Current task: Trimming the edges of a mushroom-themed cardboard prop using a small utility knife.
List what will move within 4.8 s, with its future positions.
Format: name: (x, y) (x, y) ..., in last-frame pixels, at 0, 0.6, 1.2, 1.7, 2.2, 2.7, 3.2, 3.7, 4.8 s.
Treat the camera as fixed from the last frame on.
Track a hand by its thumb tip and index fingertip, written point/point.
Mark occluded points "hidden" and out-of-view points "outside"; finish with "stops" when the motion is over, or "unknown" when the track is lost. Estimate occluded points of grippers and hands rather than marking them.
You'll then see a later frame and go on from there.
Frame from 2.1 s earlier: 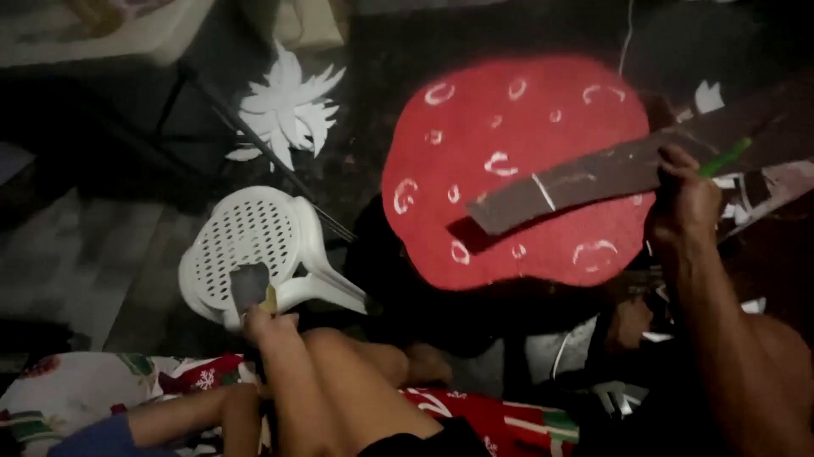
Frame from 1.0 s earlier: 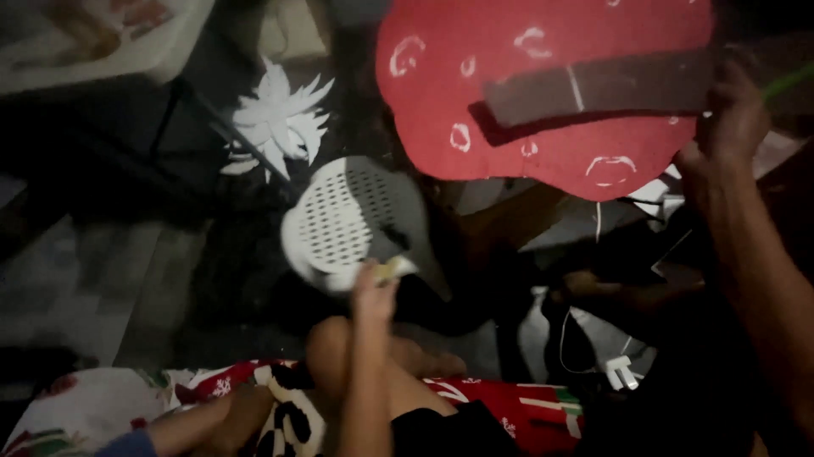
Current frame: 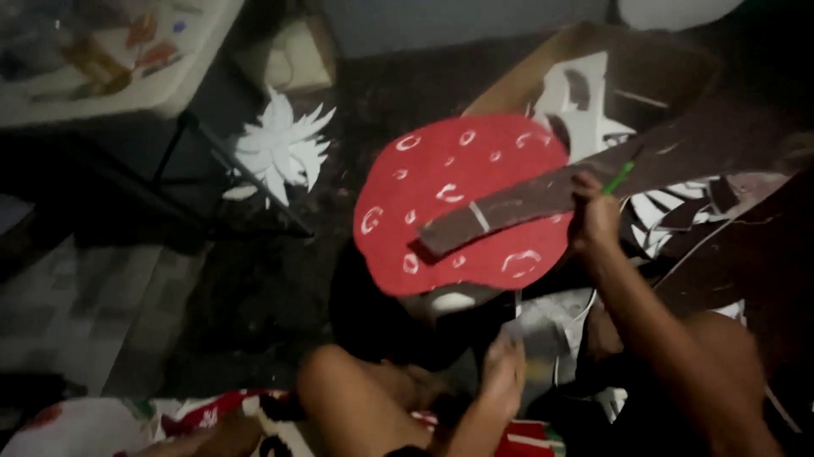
red mushroom cap cutout: (463, 203) (439, 202) (435, 225) (431, 217) (421, 214) (415, 217) (400, 221) (370, 221) (370, 220)
long brown stem cutout: (610, 171) (598, 205) (588, 206) (582, 188) (548, 175) (551, 184) (525, 204) (462, 218) (463, 225)
green utility knife: (619, 176) (557, 221) (592, 243) (636, 213) (656, 193) (795, 236) (765, 276) (658, 281) (637, 249)
dark gray sandpaper piece: (528, 355) (447, 220) (427, 237) (427, 227) (416, 222) (408, 224) (379, 224) (360, 222) (349, 212)
cardboard box of white scraps: (591, 108) (591, 108) (591, 108) (575, 118) (575, 127) (652, 199) (618, 206) (555, 211) (535, 245)
left hand: (521, 345)/(518, 334) (429, 208)/(432, 207) (410, 235)/(404, 225) (411, 229)/(406, 222) (406, 228)/(399, 222) (392, 227)/(391, 222) (364, 220)/(362, 216) (346, 222)/(344, 219) (338, 215)/(339, 209)
right hand: (572, 192)/(578, 172) (538, 235)/(537, 208) (576, 239)/(577, 225) (609, 223)/(610, 219) (637, 201)/(635, 211) outside (749, 300)/(732, 285) (651, 306)/(643, 322) (624, 271)/(619, 270)

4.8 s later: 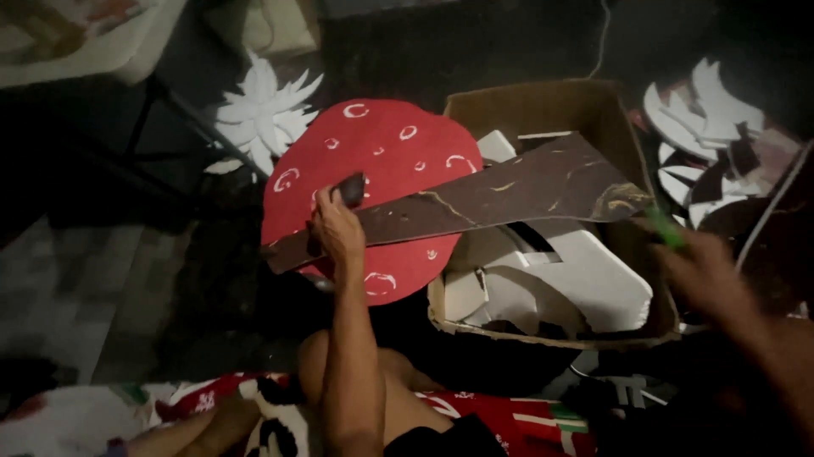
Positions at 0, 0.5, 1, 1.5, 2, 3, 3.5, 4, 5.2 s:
green utility knife: (664, 228) (420, 218) (407, 223) hidden hidden hidden hidden hidden (448, 202)
dark gray sandpaper piece: (348, 190) (382, 224) (382, 219) (377, 219) (381, 220) (390, 221) (382, 220) (388, 221) (390, 219)
left hand: (336, 194)/(336, 188) (372, 228)/(354, 212) (391, 251)/(388, 229) (379, 244)/(384, 232) (379, 246)/(380, 229) (382, 245)/(374, 235) (383, 246)/(374, 232) stops
right hand: (649, 252)/(642, 251) (434, 230)/(443, 233) (425, 243)/(406, 228) (411, 228)/(396, 221) (402, 219)/(399, 214) (420, 238)/(401, 229) (422, 242)/(416, 231) (408, 214)/(413, 204) (400, 213)/(396, 205)

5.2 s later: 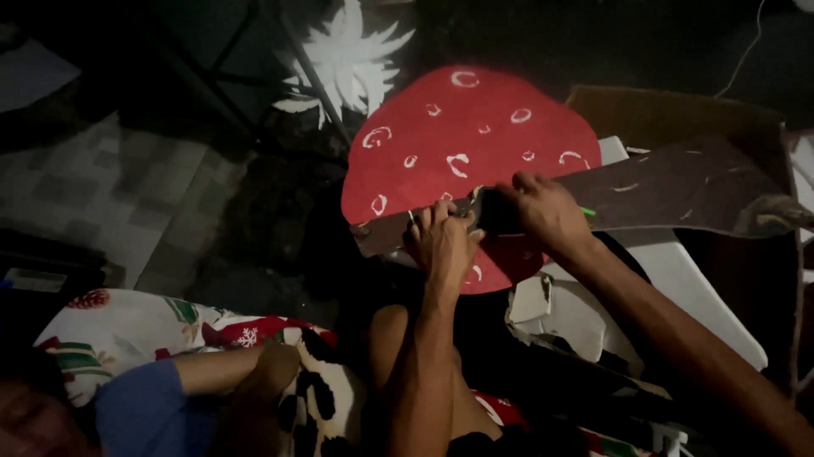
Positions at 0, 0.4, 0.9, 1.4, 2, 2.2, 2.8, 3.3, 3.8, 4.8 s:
green utility knife: (570, 208) (569, 232) (602, 241) hidden hidden hidden (578, 196) hidden hidden (586, 215)
right hand: (512, 206)/(506, 196) (519, 236)/(517, 225) (531, 240)/(526, 227) (506, 212)/(506, 209) (514, 193)/(516, 191) (532, 211)/(516, 196) (516, 232)/(513, 221) (527, 201)/(522, 191) (507, 219)/(507, 209) (522, 228)/(500, 210)

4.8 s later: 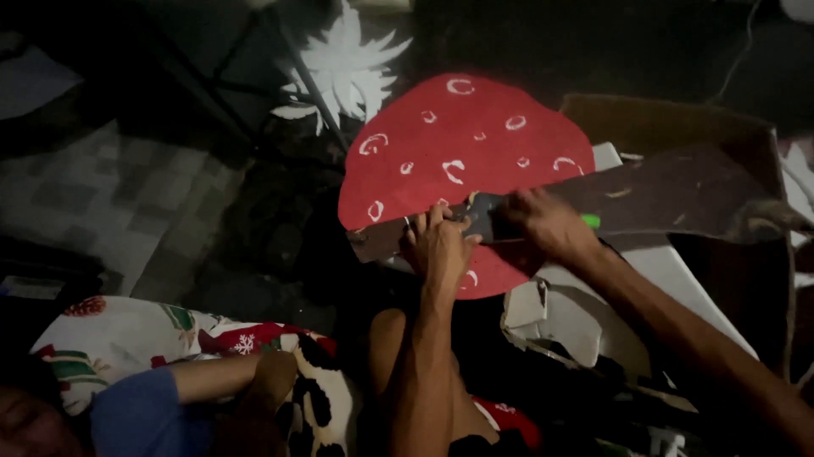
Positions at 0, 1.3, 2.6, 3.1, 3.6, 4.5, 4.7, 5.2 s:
long brown stem cutout: (585, 204) (585, 204) (654, 205) (805, 205) outside (812, 203) (762, 189) (734, 205)
green utility knife: (580, 218) hidden (657, 289) outside outside (784, 294) (771, 294) (738, 301)
dark gray sandpaper piece: (486, 215) (486, 210) (498, 212) (457, 201) stops
left hand: (478, 240)/(471, 222) (475, 239)/(471, 221) (491, 226)/(480, 189) (453, 185)/(435, 169) (533, 236)/(542, 223) (506, 215)/(524, 186) (528, 238)/(548, 199) (547, 219)/(537, 259)
right hand: (517, 232)/(495, 214) (494, 217)/(495, 213) (647, 227)/(651, 210) outside outside outside outside (780, 228)/(798, 232)

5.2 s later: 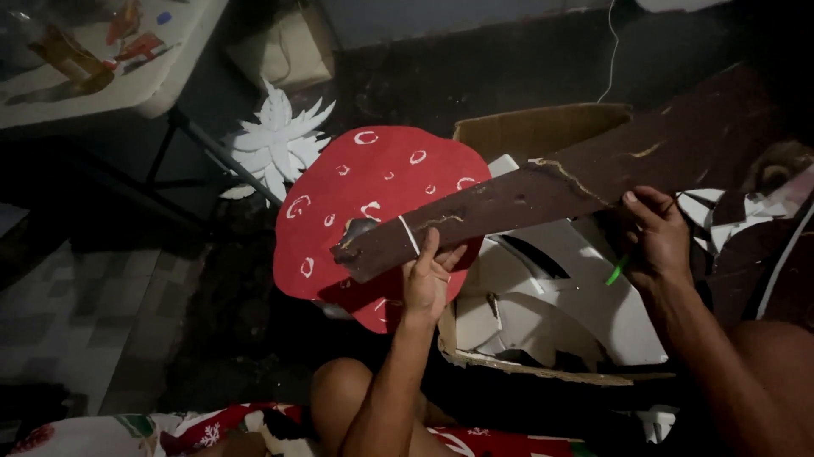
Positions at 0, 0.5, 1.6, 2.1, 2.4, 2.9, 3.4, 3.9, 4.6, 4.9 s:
long brown stem cutout: (560, 187) (558, 185) (514, 156) (527, 154) (550, 191) (551, 194) (546, 195) (539, 197) stops
green utility knife: (619, 268) (619, 269) (628, 247) (571, 249) (532, 250) (478, 232) (480, 225) (457, 223) (462, 240) (466, 255)
left hand: (434, 236)/(436, 274) (431, 235)/(437, 265) (402, 231)/(412, 224) (400, 228)/(419, 218) (431, 222)/(448, 241) (426, 225)/(437, 232) (433, 226)/(430, 226) stops
right hand: (628, 195)/(643, 195) (623, 196)/(636, 195) (602, 234)/(603, 231) (575, 270)/(563, 250) (539, 267)/(521, 232) (485, 252)/(478, 231) (490, 245)/(482, 225) (469, 245)/(461, 223) (475, 267)/(464, 237) (479, 280)/(468, 253)

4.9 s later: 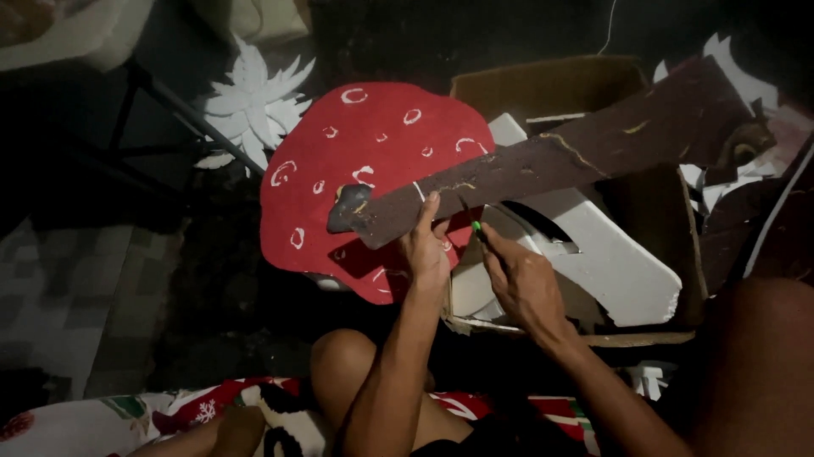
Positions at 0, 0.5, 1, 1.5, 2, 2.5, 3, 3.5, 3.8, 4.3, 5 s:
green utility knife: (476, 225) (495, 244) (455, 195) (456, 192) (455, 199) (464, 225) (488, 248) (471, 183) (465, 183) (475, 225) (481, 224)
right hand: (489, 252)/(478, 222) (501, 276)/(495, 242) (468, 249)/(461, 199) (459, 245)/(460, 196) (463, 253)/(461, 202) (474, 286)/(472, 229) (495, 306)/(496, 247) (481, 193)/(475, 181) (479, 195)/(471, 183) (485, 246)/(480, 225) (495, 244)/(490, 228)

